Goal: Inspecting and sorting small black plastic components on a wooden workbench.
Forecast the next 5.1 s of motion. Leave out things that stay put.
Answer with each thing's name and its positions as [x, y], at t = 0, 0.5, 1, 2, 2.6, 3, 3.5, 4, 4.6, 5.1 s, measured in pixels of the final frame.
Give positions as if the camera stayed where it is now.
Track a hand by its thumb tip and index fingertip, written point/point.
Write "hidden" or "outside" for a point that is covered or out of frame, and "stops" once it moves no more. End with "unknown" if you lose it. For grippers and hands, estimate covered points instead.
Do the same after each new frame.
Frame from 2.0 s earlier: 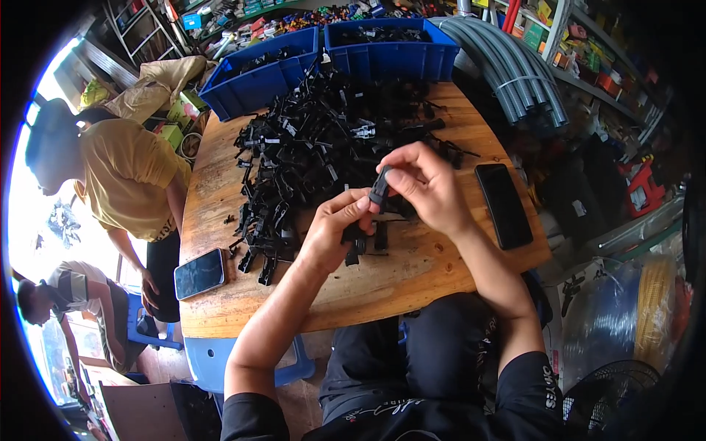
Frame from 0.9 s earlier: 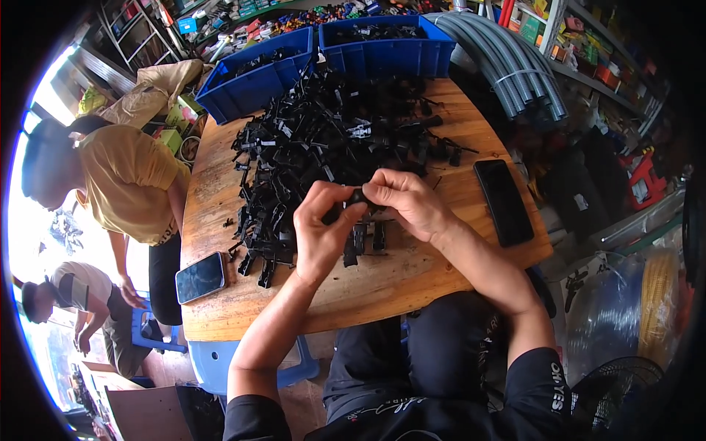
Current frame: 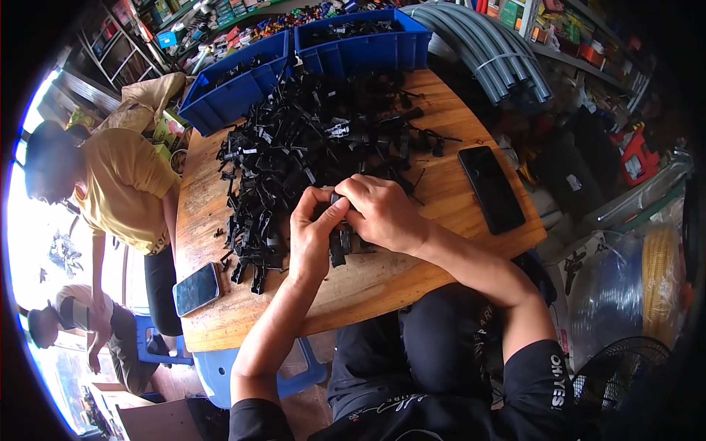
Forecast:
black plastic clip: [336, 200] [310, 218] hidden hidden hidden hidden hidden hidden hidden hidden
black plastic clip: hidden [360, 188] [338, 200] [341, 195] [345, 188] [358, 201] [329, 201] [332, 197] [332, 196] [307, 214]
left hand: [341, 200]/[337, 202] [306, 190]/[306, 179] [350, 206]/[343, 181] [346, 208]/[341, 189] [349, 196]/[339, 183] [338, 187]/[343, 191] [322, 192]/[329, 191] [333, 198]/[338, 200] [324, 192]/[321, 200] [306, 191]/[305, 176]
right hand: [345, 207]/[342, 194] [369, 189]/[355, 173] [359, 201]/[339, 187] [351, 189]/[354, 192] [358, 183]/[359, 186] [367, 207]/[336, 179] [339, 214]/[329, 180] [345, 207]/[335, 182] [344, 197]/[340, 176] [360, 199]/[355, 182]

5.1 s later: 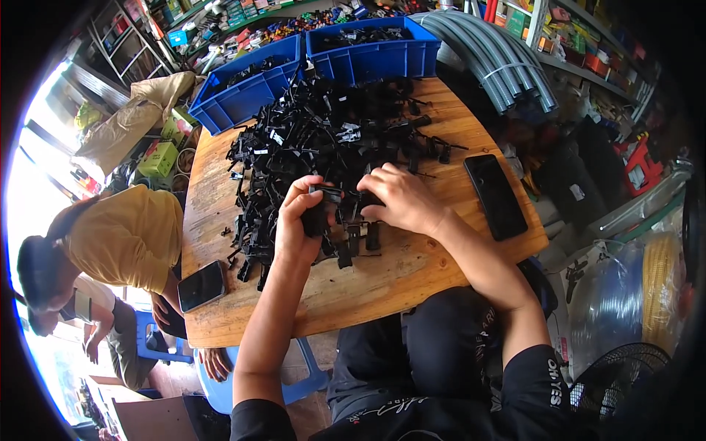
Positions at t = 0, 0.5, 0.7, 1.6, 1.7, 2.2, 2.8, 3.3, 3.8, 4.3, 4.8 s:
black plastic clip: [367, 200] [362, 186] [356, 189] [354, 197] [353, 194] [353, 200] [349, 200] [352, 201] [362, 188] [373, 167] [388, 190]
left hand: [316, 193]/[315, 178] [349, 200]/[350, 191] [354, 202]/[353, 191] [352, 208]/[348, 195] [349, 204]/[344, 194] [352, 210]/[349, 198] [324, 188]/[329, 190] [345, 201]/[347, 204] [347, 218]/[343, 197] [346, 227]/[342, 210] [343, 211]/[341, 191]
right hand: [368, 203]/[364, 186] [369, 172]/[378, 172] [363, 175]/[371, 170] [363, 184]/[358, 185] [363, 181]/[358, 182] [363, 192]/[359, 190] [358, 222]/[342, 188] [358, 211]/[348, 188] [361, 196]/[360, 176] [369, 168]/[356, 166] [389, 173]/[366, 184]

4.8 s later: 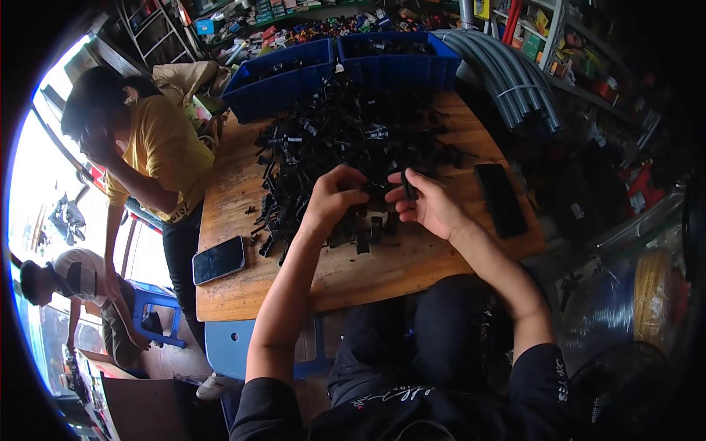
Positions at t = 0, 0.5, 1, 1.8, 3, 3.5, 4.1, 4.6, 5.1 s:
black plastic clip: [408, 185] [424, 190] [437, 194] hidden hidden hidden hidden hidden hidden
left hand: [365, 202]/[365, 184] [436, 167]/[431, 161] [378, 195]/[372, 179] [361, 190]/[360, 179] [369, 201]/[365, 183] [370, 200]/[369, 193] [369, 199]/[365, 193] [358, 186]/[363, 195] [374, 195]/[369, 198]
right hand: [410, 170]/[388, 179] [442, 167]/[413, 165] [456, 165]/[431, 170] [410, 129]/[403, 129] [395, 181]/[386, 185] [384, 188]/[382, 181] [380, 187]/[380, 192] [374, 212]/[367, 182] [377, 203]/[373, 186]

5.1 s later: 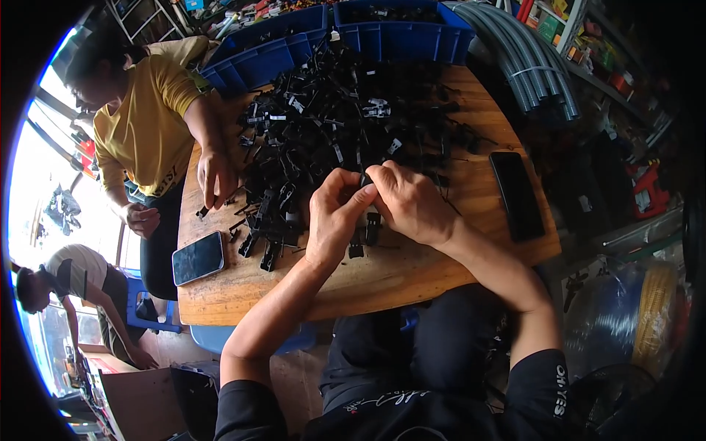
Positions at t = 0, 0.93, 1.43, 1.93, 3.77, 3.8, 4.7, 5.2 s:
black plastic clip: hidden [375, 185] [382, 182] [376, 185] [347, 199] [352, 203] hidden hidden
black plastic clip: hidden hidden hidden hidden [392, 158] [389, 158] [368, 184] [372, 188]
left hand: [372, 185]/[366, 188] [357, 176]/[365, 183] [369, 185]/[371, 183] [372, 198]/[370, 179] [344, 181]/[349, 154] [351, 183]/[357, 160] [371, 194]/[369, 182] [376, 197]/[371, 179]
right hand: [376, 193]/[372, 174] [401, 180]/[388, 183] [398, 160]/[397, 136] [386, 177]/[383, 178] [414, 153]/[417, 153] [410, 157]/[414, 157] [380, 187]/[383, 185] [381, 178]/[382, 180]

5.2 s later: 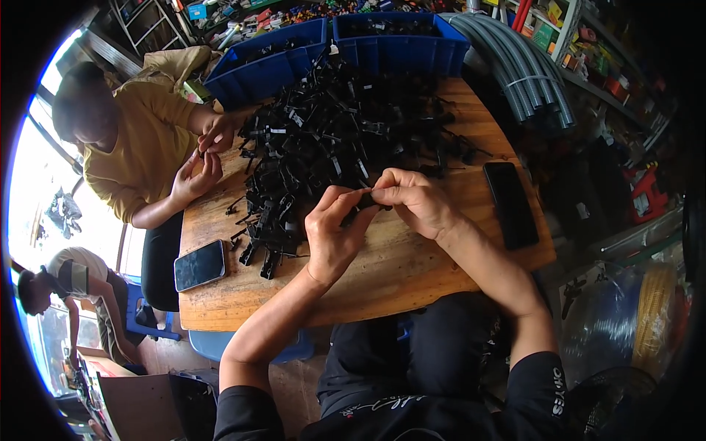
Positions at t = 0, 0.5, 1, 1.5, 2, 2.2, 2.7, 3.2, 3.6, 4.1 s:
black plastic clip: [367, 200] [368, 200] [373, 203] [365, 199] [321, 196] [320, 205] [335, 213] hidden hidden hidden
black plastic clip: hidden hidden hidden hidden [420, 236] [420, 236] [422, 192] [370, 192] [360, 185] [372, 195]
left hand: [371, 209]/[367, 191] [358, 191]/[362, 201] [376, 206]/[371, 209] [351, 196]/[351, 202] [314, 185]/[328, 172] [310, 183]/[324, 178] [347, 196]/[345, 188] [363, 200]/[361, 181] [355, 190]/[350, 183] [375, 203]/[365, 190]
right hand: [376, 190]/[377, 192] [374, 218]/[364, 184] [375, 211]/[372, 192] [376, 202]/[376, 184] [401, 176]/[399, 170] [416, 216]/[416, 204] [421, 202]/[420, 181] [380, 193]/[372, 199] [405, 159]/[382, 160] [388, 188]/[384, 186]

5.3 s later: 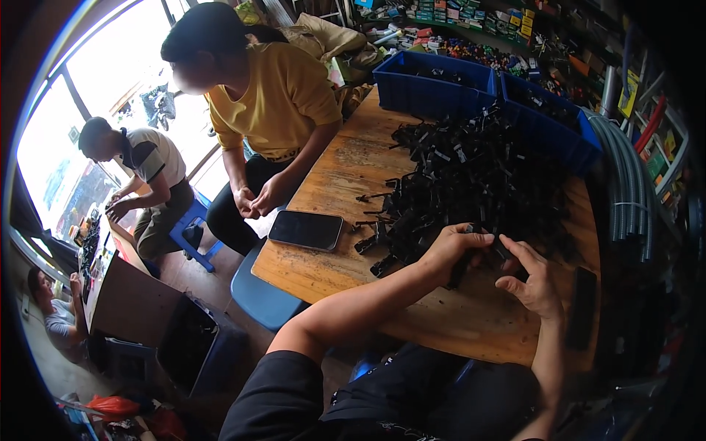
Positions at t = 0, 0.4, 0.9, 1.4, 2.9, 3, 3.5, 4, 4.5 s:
black plastic clip: hidden hidden hidden hidden hidden hidden hidden [519, 250] [502, 253]
left hand: [491, 235]/[488, 239] [498, 255]/[493, 254] [489, 254]/[485, 251] [492, 256]/[493, 236] [491, 254]/[499, 244] [491, 258]/[499, 247] [489, 253]/[494, 234] [477, 227]/[477, 221] [493, 257]/[494, 252]
right hand: [494, 283]/[505, 236] [500, 264]/[501, 244] [489, 260]/[497, 246] [472, 246]/[464, 252] [518, 258]/[525, 248] [517, 256]/[524, 249] [531, 243]/[533, 234] [529, 245]/[532, 242] [517, 247]/[521, 236]

